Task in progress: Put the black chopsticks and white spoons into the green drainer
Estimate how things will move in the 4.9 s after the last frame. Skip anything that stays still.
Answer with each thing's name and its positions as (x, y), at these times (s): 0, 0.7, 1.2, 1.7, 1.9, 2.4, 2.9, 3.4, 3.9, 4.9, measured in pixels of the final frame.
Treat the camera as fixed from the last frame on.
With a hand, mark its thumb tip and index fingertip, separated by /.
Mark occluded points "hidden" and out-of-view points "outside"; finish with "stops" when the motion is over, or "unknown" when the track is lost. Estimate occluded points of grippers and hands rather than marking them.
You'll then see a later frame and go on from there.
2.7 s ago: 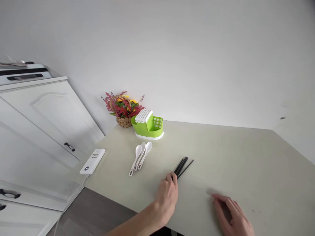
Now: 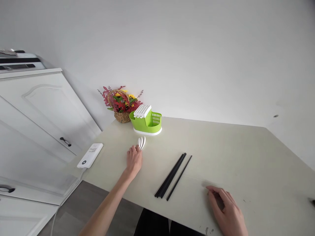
green utensil drainer: (146, 122) (146, 122) (146, 122) (146, 122) (146, 122) (146, 122) (148, 121) (165, 125) (197, 130) (198, 134)
white soup spoon: (143, 144) (195, 160) (208, 171) (210, 174) (210, 176) (208, 185) stops
white soup spoon: (139, 144) (189, 158) (203, 168) (204, 170) (204, 172) (192, 177) stops
white soup spoon: (141, 144) (192, 159) (205, 170) (207, 171) (208, 173) (200, 180) stops
left hand: (140, 151)/(139, 149) (184, 170)/(188, 163) (195, 182)/(201, 175) (199, 185)/(203, 175) (198, 186)/(203, 175) (194, 168)/(189, 153) (145, 110)/(144, 107) (170, 115)/(167, 110) (214, 128)/(205, 117) (169, 174)/(167, 175)

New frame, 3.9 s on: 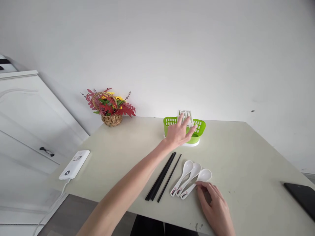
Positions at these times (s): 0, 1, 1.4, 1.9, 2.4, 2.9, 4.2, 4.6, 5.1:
pair of black chopsticks: (159, 176) (159, 176) (159, 176) (159, 180) (159, 177) (155, 174) (153, 166) (162, 151) (164, 154)
left hand: (198, 128)/(190, 117) (159, 177)/(158, 178) (159, 186)/(158, 181) (157, 186)/(156, 183) (155, 183)/(155, 182) (151, 179)/(150, 176) (162, 169)/(162, 171) (157, 158)/(157, 159) (164, 161)/(165, 159)
right hand: (199, 188)/(197, 187) (199, 189)/(198, 187) (199, 192)/(198, 188) (199, 193)/(198, 189) (199, 193)/(198, 189) (200, 194)/(198, 189) (200, 194)/(199, 190) (202, 192)/(201, 188) (164, 150)/(166, 143)

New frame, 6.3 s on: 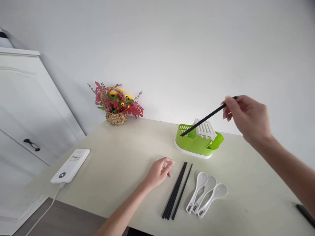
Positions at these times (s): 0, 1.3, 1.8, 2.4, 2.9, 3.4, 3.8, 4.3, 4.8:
pair of black chopsticks: (209, 117) (193, 122) stops
pair of black chopsticks: (174, 190) (174, 190) (171, 182) (166, 168) (165, 163) (183, 155) (177, 153) (183, 145) (193, 115)
left hand: (173, 163)/(174, 167) (176, 169)/(174, 174) (177, 179)/(173, 178) (167, 169)/(166, 171) (160, 171)/(165, 170) (182, 161)/(181, 161) (173, 162)/(173, 162) (172, 162)/(172, 165) (164, 149)/(165, 158)
right hand: (226, 99)/(223, 109) (193, 151)/(188, 151) (206, 182)/(200, 184) outside (195, 216)/(192, 219) (197, 144)/(194, 135) (178, 147)/(177, 147) (191, 129)/(195, 133) (195, 102)/(202, 106)

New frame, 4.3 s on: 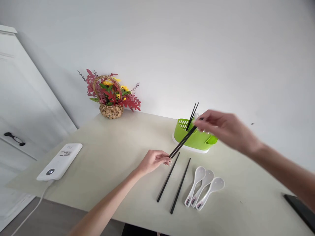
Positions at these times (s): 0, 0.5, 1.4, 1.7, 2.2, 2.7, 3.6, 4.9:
pair of black chopsticks: (186, 139) (194, 109) (193, 116) stops
pair of black chopsticks: (175, 182) (175, 182) (175, 182) (177, 179) (162, 161) (164, 144) (176, 153) (193, 114)
left hand: (171, 157)/(171, 160) (163, 144)/(163, 153) (168, 155)/(164, 162) (184, 175)/(174, 165) (159, 171)/(163, 168) (163, 152)/(164, 152) (175, 168)/(174, 166) (163, 150)/(163, 154)
right hand: (196, 122)/(199, 126) (198, 94)/(204, 98) (204, 124)/(196, 124) (216, 142)/(204, 141) (213, 158)/(202, 154) (204, 156)/(197, 153) (181, 145)/(183, 151) (195, 101)/(199, 107)

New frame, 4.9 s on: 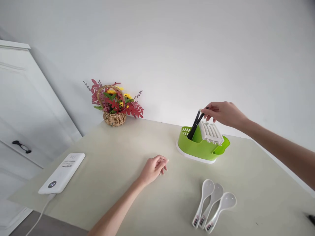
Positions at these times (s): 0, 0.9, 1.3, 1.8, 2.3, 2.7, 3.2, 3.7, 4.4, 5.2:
pair of black chopsticks: (198, 123) (192, 122) stops
white soup spoon: (221, 210) (221, 210) (221, 210) (233, 214) (225, 121) (200, 133) (196, 139) stops
white soup spoon: (212, 204) (212, 204) (212, 204) (212, 204) (212, 204) (212, 204) (212, 204) (212, 204) (215, 201) (202, 196)
left hand: (168, 161)/(167, 165) (170, 161)/(169, 165) (170, 164)/(168, 167) (169, 165)/(167, 169) (168, 166)/(166, 171) (167, 167)/(166, 172) (168, 167)/(167, 172) (169, 167)/(168, 171) (170, 167)/(168, 171) (209, 204)/(213, 220)
right hand: (200, 110)/(205, 116) (225, 177)/(223, 178) (241, 200)/(231, 190) (243, 196)/(245, 203) (248, 115)/(242, 116) (215, 131)/(206, 132) (207, 141)/(201, 140) (234, 192)/(218, 189) (237, 194)/(224, 195) (238, 195)/(222, 191)

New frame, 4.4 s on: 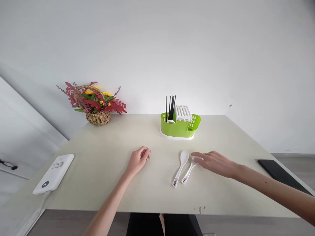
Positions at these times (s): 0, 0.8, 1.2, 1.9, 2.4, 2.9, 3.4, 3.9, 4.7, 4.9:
white soup spoon: (181, 167) (178, 164) (173, 152) (167, 107) (165, 114) (162, 120) (164, 122) stops
white soup spoon: (190, 168) (181, 167) (181, 167) (181, 167) (181, 167) (181, 167) (181, 167) (181, 167) (177, 168) (175, 161)
left hand: (150, 150)/(151, 154) (174, 166)/(181, 177) (169, 166)/(168, 179) (146, 147)/(147, 147) (147, 148)/(148, 149) (148, 149)/(149, 152) stops
right hand: (205, 159)/(197, 163) (197, 156)/(188, 156) (180, 146)/(177, 144) (170, 103)/(172, 104) (166, 111)/(170, 114) (169, 120)/(167, 122) (165, 126)/(163, 122) (193, 158)/(182, 154) (191, 165)/(184, 163) (186, 162)/(182, 159)

